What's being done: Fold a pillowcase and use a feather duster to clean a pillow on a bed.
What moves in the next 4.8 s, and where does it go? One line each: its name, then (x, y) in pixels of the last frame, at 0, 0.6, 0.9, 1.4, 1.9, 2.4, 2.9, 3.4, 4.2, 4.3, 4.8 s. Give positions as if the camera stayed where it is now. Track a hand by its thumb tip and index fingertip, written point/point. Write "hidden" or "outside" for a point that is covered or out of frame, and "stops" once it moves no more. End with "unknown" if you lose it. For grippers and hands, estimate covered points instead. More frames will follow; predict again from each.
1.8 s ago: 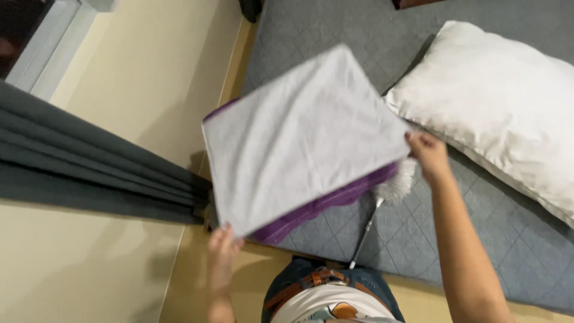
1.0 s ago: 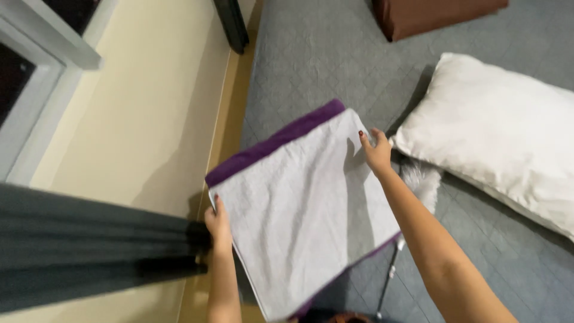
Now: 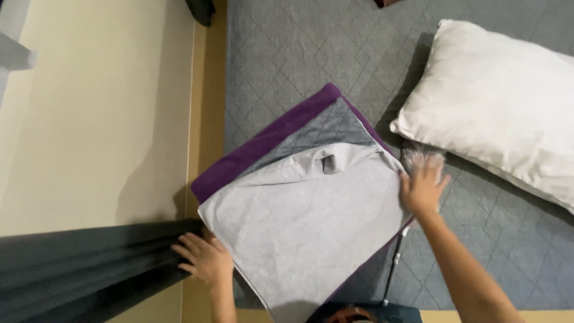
light grey pillowcase: (300, 224) (299, 215) (304, 220) (309, 228) (313, 213) (318, 209) (316, 205) (314, 216) (303, 206) (304, 204) (287, 212)
left hand: (218, 235)/(194, 228) (279, 262)/(261, 240) (276, 221)/(263, 202) (217, 215)/(197, 208) (207, 209)/(203, 212) (200, 211)/(198, 212) (227, 204)/(210, 196) (205, 218)/(181, 216) (234, 262)/(208, 255) (277, 263)/(253, 247) (244, 304)/(233, 291)
right hand: (395, 176)/(407, 157) (402, 198)/(415, 182) (324, 204)/(318, 191) (334, 162)/(339, 148) (358, 104)/(359, 110) (357, 98)/(357, 103) (337, 126)/(342, 109) (363, 124)/(381, 105) (368, 201)/(376, 174) (329, 256)/(326, 225) (464, 233)/(476, 223)

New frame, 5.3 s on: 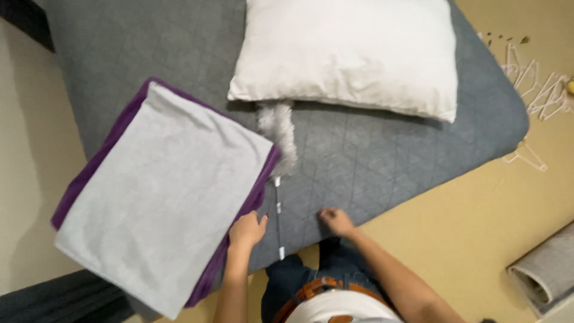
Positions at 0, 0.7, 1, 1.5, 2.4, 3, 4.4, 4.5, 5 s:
grey feather duster: (278, 151) (323, 143) (344, 137) (503, 37) (542, 27) (394, 125) (381, 183) (473, 118) (333, 169)
white pillow: (345, 54) (345, 54) (345, 54) (342, 57) (365, 91) (370, 114) (353, 127) (351, 129) (360, 129)
left hand: (266, 218)/(255, 223) (370, 199)/(370, 201) (349, 178)/(343, 168) (257, 92)/(236, 94) (310, 144)/(312, 146) (309, 186)/(316, 184) (300, 212)/(303, 220) (302, 214)/(300, 220) (325, 171)/(306, 160)
right hand: (323, 213)/(322, 213) (344, 160)/(334, 158) (366, 163)/(362, 162) (452, 97)/(465, 101) (499, 79)/(487, 93) (439, 153)/(435, 157) (428, 199)/(424, 188) (472, 165)/(473, 181) (391, 164)/(392, 161)

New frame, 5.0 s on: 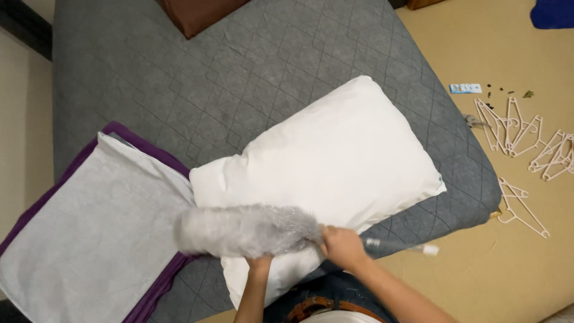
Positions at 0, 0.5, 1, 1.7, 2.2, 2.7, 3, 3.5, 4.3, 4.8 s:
grey feather duster: (265, 231) (394, 121) (402, 111) (286, 175) (220, 250) (249, 265) (249, 288) outside outside (213, 292)
white pillow: (314, 184) (308, 185) (314, 187) (323, 180) (323, 180) (323, 180) (323, 180) (323, 180) (323, 180) (302, 173)
left hand: (264, 229)/(243, 218) (258, 225)/(229, 217) (258, 229)/(232, 220) (239, 241)/(242, 241) (208, 294)/(203, 296) (192, 319)/(187, 314) outside (219, 322)/(219, 317) (212, 295)/(207, 286) (237, 274)/(242, 270)
right hand: (325, 230)/(330, 225) (403, 166)/(406, 173) (415, 146)/(423, 153) (325, 226)/(335, 231) (264, 275)/(278, 273) (292, 302)/(299, 299) (306, 312)/(310, 309) outside outside (286, 317)/(287, 307)

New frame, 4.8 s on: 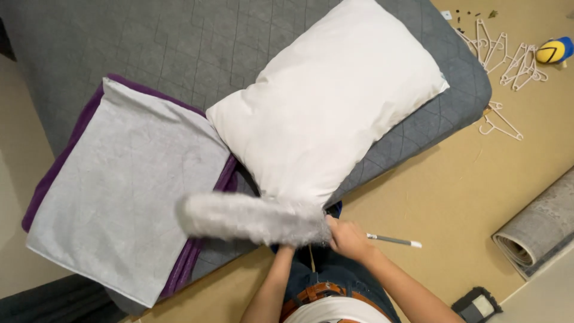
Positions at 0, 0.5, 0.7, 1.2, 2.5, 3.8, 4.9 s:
grey feather duster: (267, 222) (383, 150) (288, 217) (384, 133) (397, 53) (353, 66) (284, 243)
white pillow: (325, 106) (324, 113) (331, 109) (321, 127) (319, 117) (323, 130) (358, 141)
left hand: (282, 207)/(283, 206) (272, 206)/(279, 211) (272, 213)/(274, 215) (269, 225)/(271, 234) (266, 171)/(243, 173) (251, 194)/(242, 197) (320, 285)/(316, 285)
right hand: (340, 228)/(338, 220) (378, 213)/(380, 217) (350, 223)/(346, 214) (386, 190)/(385, 195) (415, 90)/(422, 98) (373, 103)/(373, 93) (342, 254)/(329, 240)

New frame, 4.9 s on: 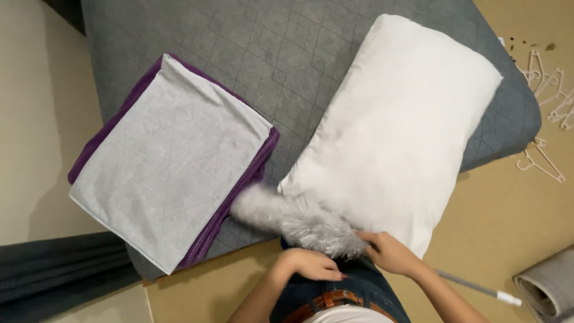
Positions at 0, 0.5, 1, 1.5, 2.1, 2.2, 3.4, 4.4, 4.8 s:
grey feather duster: (309, 227) (296, 244) (389, 164) (389, 276) (447, 298) (456, 297) (388, 252) (414, 218) (377, 281)
left hand: (339, 274)/(333, 274) (267, 241)/(269, 238) (310, 266)/(314, 265) (302, 271)/(303, 267) (346, 246)/(343, 245) (354, 242)/(350, 240) (319, 272)/(319, 267) (304, 237)/(291, 229) (306, 239)/(296, 238)
right hand: (367, 246)/(355, 230) (340, 267)/(331, 253) (398, 232)/(403, 236) (440, 301)/(442, 296) (469, 322)/outside outside (432, 296)/(435, 296) (430, 293)/(431, 293) (422, 314)/(427, 317)

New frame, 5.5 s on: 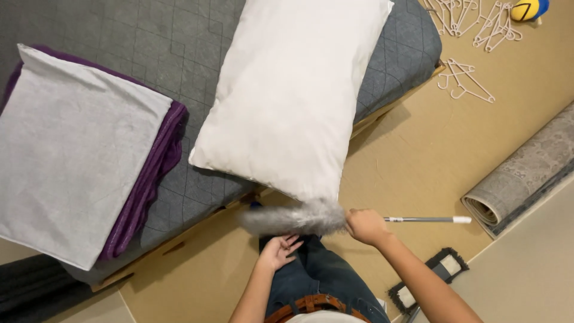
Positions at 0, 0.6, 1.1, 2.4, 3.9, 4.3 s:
grey feather duster: (305, 220) (336, 247) (328, 120) (367, 80) (302, 177) (341, 139)
white pillow: (289, 94) (289, 94) (289, 94) (289, 94) (280, 84) (278, 95)
left hand: (288, 246)/(293, 234) (285, 241)/(289, 231) (273, 230)/(280, 224) (258, 227)/(267, 222) (267, 177)/(277, 175) (261, 182)/(267, 186)
right hand: (348, 221)/(353, 219) (364, 253)/(370, 254) (348, 177)/(350, 180) (362, 166)/(367, 168) (344, 217)/(346, 214) (350, 199)/(350, 205)

